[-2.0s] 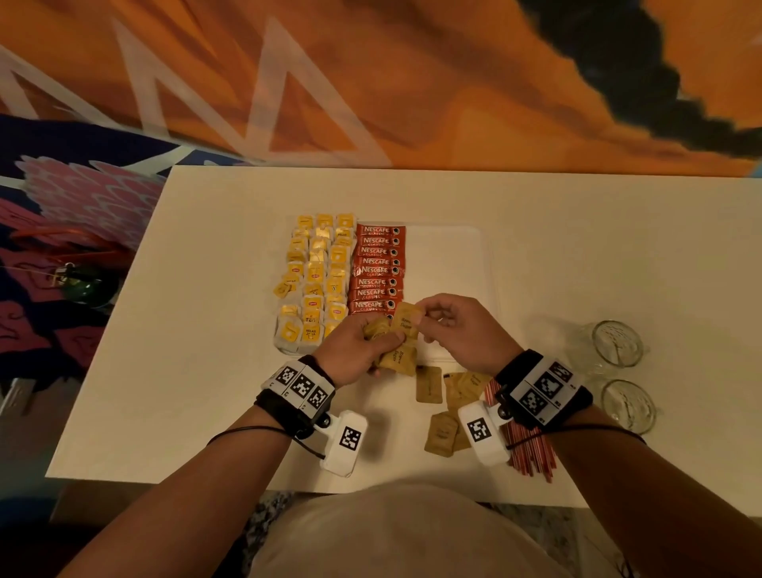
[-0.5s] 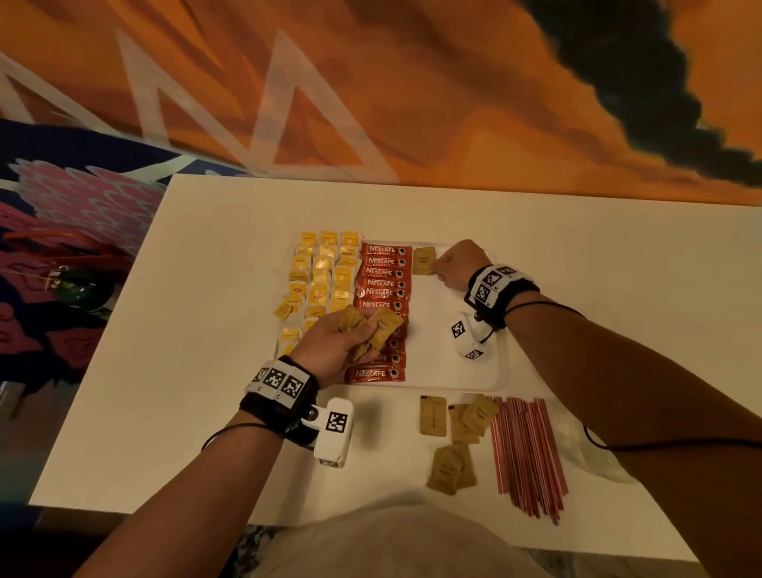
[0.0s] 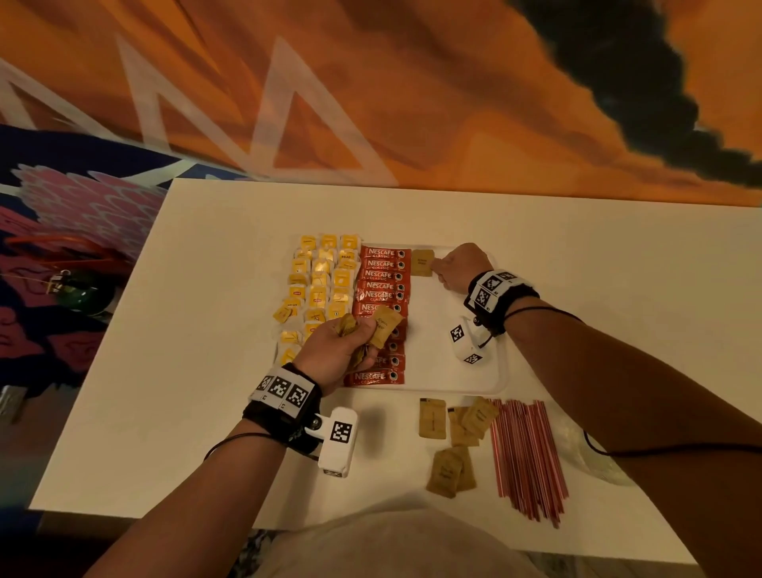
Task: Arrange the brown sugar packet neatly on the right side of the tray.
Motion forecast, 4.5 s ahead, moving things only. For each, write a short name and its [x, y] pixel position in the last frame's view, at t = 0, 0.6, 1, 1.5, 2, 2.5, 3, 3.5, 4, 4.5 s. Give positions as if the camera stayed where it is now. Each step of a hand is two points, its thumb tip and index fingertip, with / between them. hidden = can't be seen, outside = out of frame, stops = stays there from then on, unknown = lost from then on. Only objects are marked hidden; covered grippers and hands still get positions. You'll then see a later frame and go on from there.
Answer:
brown sugar packet: [385, 325] [395, 320] [413, 307] [446, 263] stops
brown sugar packet: hidden hidden hidden hidden hidden hidden [392, 345] [395, 352] [418, 297] [424, 291]
left hand: [373, 319]/[378, 334] [388, 331]/[391, 328] [391, 333]/[396, 327] [382, 341]/[391, 325] [379, 347]/[390, 328] [380, 345]/[395, 331] [393, 335]/[402, 355] [394, 333]/[392, 362] [381, 342]/[391, 335] [374, 357]/[380, 329]
right hand: [430, 261]/[440, 280] [413, 311]/[408, 321] [423, 311]/[422, 321] [455, 261]/[457, 277] [451, 261]/[457, 275] [448, 267]/[451, 272] [407, 336]/[405, 339] [403, 352]/[405, 353] [426, 299]/[428, 312] [431, 292]/[437, 310]

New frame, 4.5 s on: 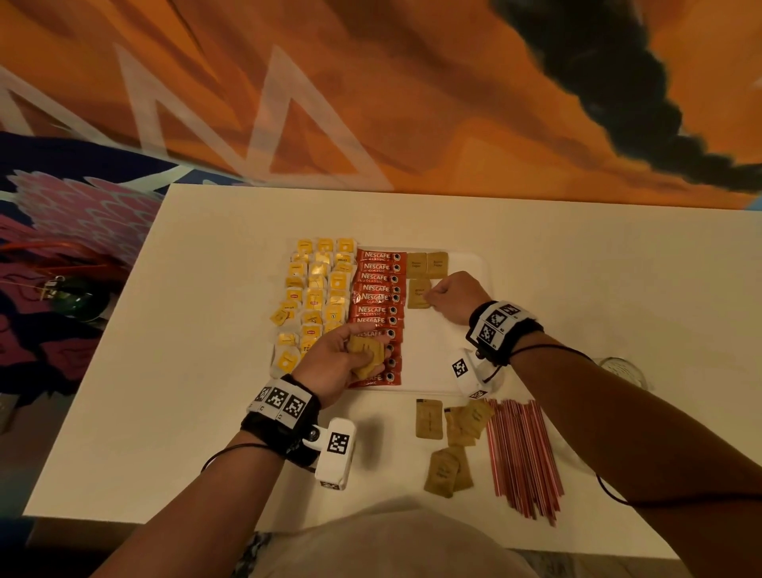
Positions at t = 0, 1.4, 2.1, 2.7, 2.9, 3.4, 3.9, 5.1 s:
brown sugar packet: hidden [394, 343] [441, 290] stops
brown sugar packet: hidden hidden [383, 358] [379, 354] [374, 354] [391, 357] [399, 353] [415, 316]
left hand: [371, 358]/[376, 330] [394, 350]/[398, 351] [385, 367]/[396, 337] [376, 350]/[390, 336] [379, 364]/[393, 339] [391, 347]/[397, 339] [394, 345]/[398, 338] [385, 363]/[387, 355]
right hand: [426, 293]/[433, 311] [405, 330]/[404, 335] [449, 292]/[451, 306] [447, 294]/[456, 310] [449, 293]/[456, 309] [417, 338]/[417, 338] [410, 353]/[407, 363] [422, 316]/[430, 338]

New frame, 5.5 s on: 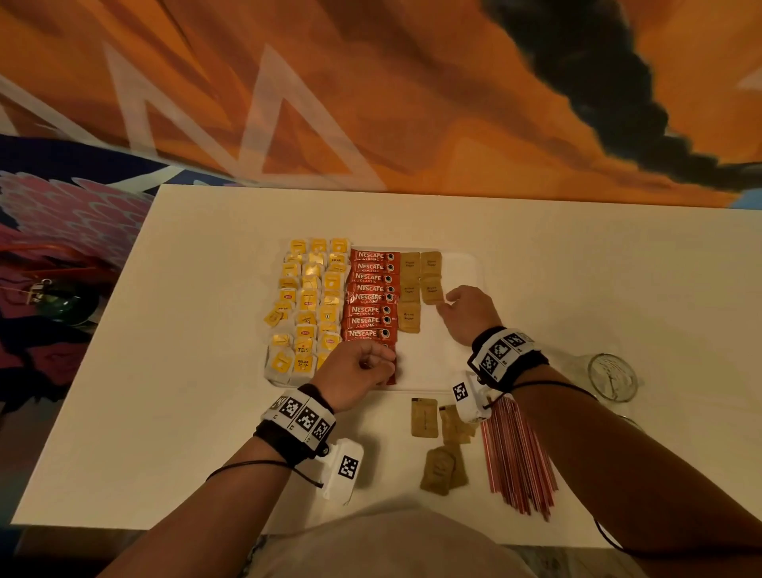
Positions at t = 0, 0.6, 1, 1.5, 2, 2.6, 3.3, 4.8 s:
left hand: [390, 370]/[394, 361] [400, 382]/[405, 375] [418, 413]/[435, 394] [421, 425]/[432, 396] [420, 434]/[413, 432] [425, 408]/[421, 414] [417, 415]/[414, 412] [410, 390]/[416, 383]
right hand: [440, 302]/[449, 297] [434, 321]/[437, 316] [461, 404]/[473, 390] [457, 429]/[471, 410] [450, 439]/[451, 417] [454, 428]/[455, 410] [436, 462]/[446, 427] [430, 394]/[442, 396]

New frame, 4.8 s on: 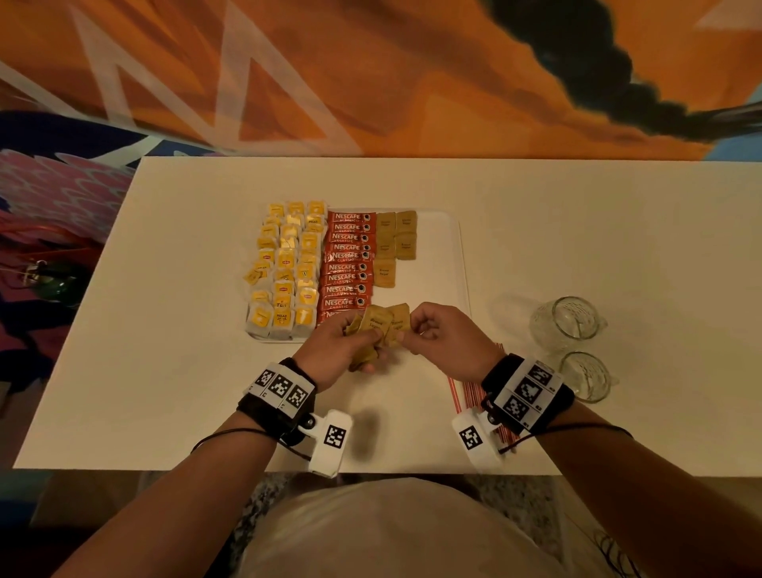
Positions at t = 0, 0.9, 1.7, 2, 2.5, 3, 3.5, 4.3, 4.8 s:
brown sugar packet: [398, 318] [404, 311] [407, 273] [406, 272] [403, 270] stops
brown sugar packet: hidden hidden [357, 283] [351, 284] [361, 288] [370, 289] [378, 291] [377, 291] [375, 284]
left hand: [379, 332]/[386, 326] [377, 301]/[389, 298] [362, 296]/[367, 292] [355, 301]/[361, 293] [360, 301]/[364, 301] [367, 303]/[370, 306] [365, 311]/[370, 307] [349, 322]/[355, 304] [354, 312]/[354, 315]
right hand: [398, 334]/[409, 336] [404, 305]/[402, 310] [419, 273]/[421, 288] [411, 271]/[421, 286] [405, 269]/[412, 272] [378, 308]/[383, 317] [390, 305]/[395, 316] [389, 296]/[401, 310] [383, 303]/[386, 317]

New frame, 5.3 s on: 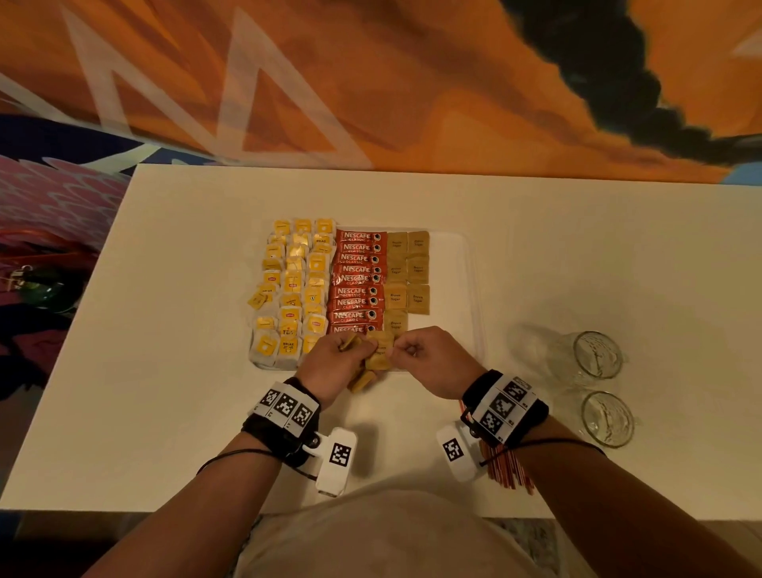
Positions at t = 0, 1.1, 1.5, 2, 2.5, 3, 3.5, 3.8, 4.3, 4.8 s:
brown sugar packet: [381, 349] [419, 326] stops
brown sugar packet: hidden [371, 361] [380, 362] [384, 349] [390, 342] [389, 344] [408, 340] [397, 355] [393, 355] [396, 361]
brown sugar packet: hidden hidden hidden [357, 344] [356, 340] [357, 341] [357, 345] [349, 343] [356, 342] [374, 347]
left hand: [372, 343]/[378, 350] [368, 365]/[375, 338] [378, 358]/[381, 342] [374, 326]/[385, 336] [382, 353]/[385, 340] [380, 351]/[380, 345] [364, 352]/[374, 339] [357, 357]/[366, 336] [367, 341]/[372, 342] [379, 350]/[383, 336]
right hand: [389, 349]/[391, 364] [427, 322]/[436, 325] [394, 346]/[395, 351] [398, 353]/[397, 347] [408, 334]/[403, 322] [408, 333]/[404, 351] [415, 335]/[421, 352] [404, 350]/[408, 365] [399, 347]/[417, 362] [395, 348]/[391, 354]

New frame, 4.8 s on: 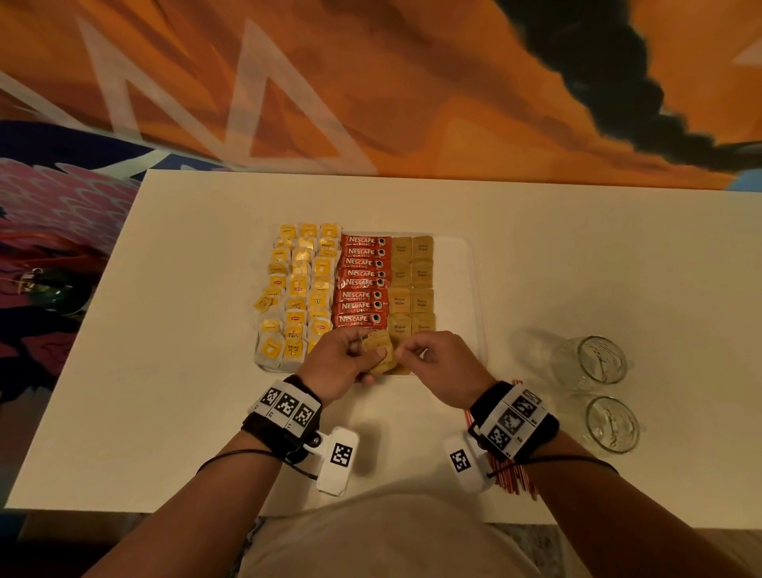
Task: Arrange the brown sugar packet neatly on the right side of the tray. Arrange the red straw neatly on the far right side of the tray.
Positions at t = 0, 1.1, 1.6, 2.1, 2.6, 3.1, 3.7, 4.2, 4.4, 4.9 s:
brown sugar packet: [379, 350] [394, 351] [395, 349] [404, 355] [426, 358] stops
bunch of red straws: [510, 471] [510, 471] [510, 471] [510, 471] [510, 471] [510, 471] [510, 471] [530, 470] [509, 468] [484, 448]
left hand: [384, 353]/[387, 339] [384, 347]/[393, 337] [387, 348]/[387, 337] [394, 353]/[391, 348] [387, 368]/[386, 364] [387, 380]/[387, 382] [448, 419]/[431, 422] [480, 456]/[459, 429] [485, 484]/[465, 432] [437, 432]/[449, 404]
right hand: [399, 351]/[395, 358] [412, 345]/[405, 338] [406, 348]/[405, 348] [412, 354]/[409, 358] [434, 354]/[434, 362] [438, 345]/[449, 350] [525, 402]/[543, 426] [516, 429]/[526, 446] [494, 437]/[496, 452] [477, 434]/[461, 434]

